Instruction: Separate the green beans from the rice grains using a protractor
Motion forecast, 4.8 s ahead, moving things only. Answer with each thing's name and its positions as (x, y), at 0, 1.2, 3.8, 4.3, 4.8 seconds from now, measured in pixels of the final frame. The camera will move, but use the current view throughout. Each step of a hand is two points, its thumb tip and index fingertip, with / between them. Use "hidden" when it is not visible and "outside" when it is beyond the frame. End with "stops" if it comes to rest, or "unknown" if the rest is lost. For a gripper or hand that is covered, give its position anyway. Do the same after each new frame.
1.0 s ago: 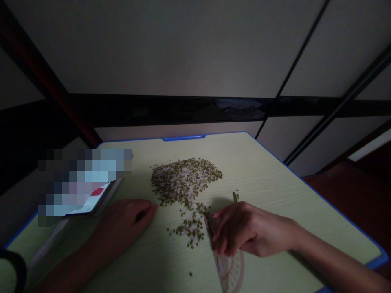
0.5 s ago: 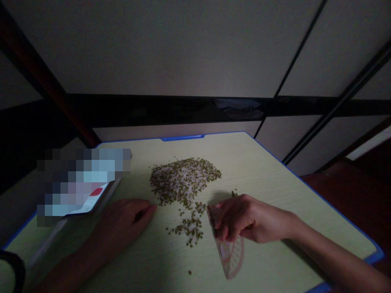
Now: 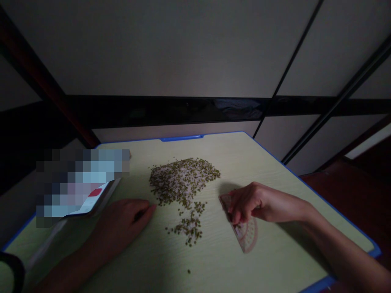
clear pink plastic protractor: (241, 225) (251, 222) (234, 169) (232, 167) (230, 167)
right hand: (242, 216)/(249, 236) (246, 228)/(253, 220) (236, 169)/(229, 164) (233, 166)/(228, 161) (233, 166)/(227, 162)

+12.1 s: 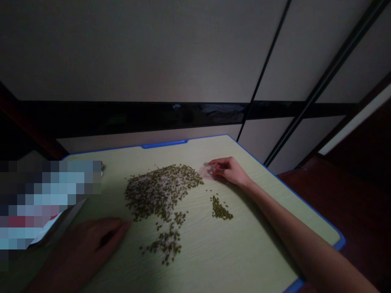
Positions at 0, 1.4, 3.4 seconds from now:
clear pink plastic protractor: (210, 172) (217, 179) (213, 178)
right hand: (214, 172)/(206, 167) (217, 178)/(211, 175) (215, 177)/(208, 173)

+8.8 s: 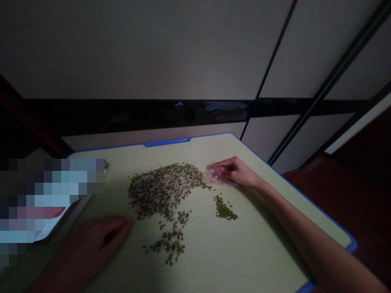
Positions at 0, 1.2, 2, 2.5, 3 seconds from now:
clear pink plastic protractor: (215, 177) (217, 181) (216, 180) (217, 183) (216, 185)
small bunch of green beans: (206, 186) (208, 190) (208, 190) (209, 193) (210, 196)
right hand: (218, 176)/(209, 172) (218, 179)/(209, 176) (216, 179)/(207, 175) (217, 181)/(208, 178) (216, 183)/(207, 180)

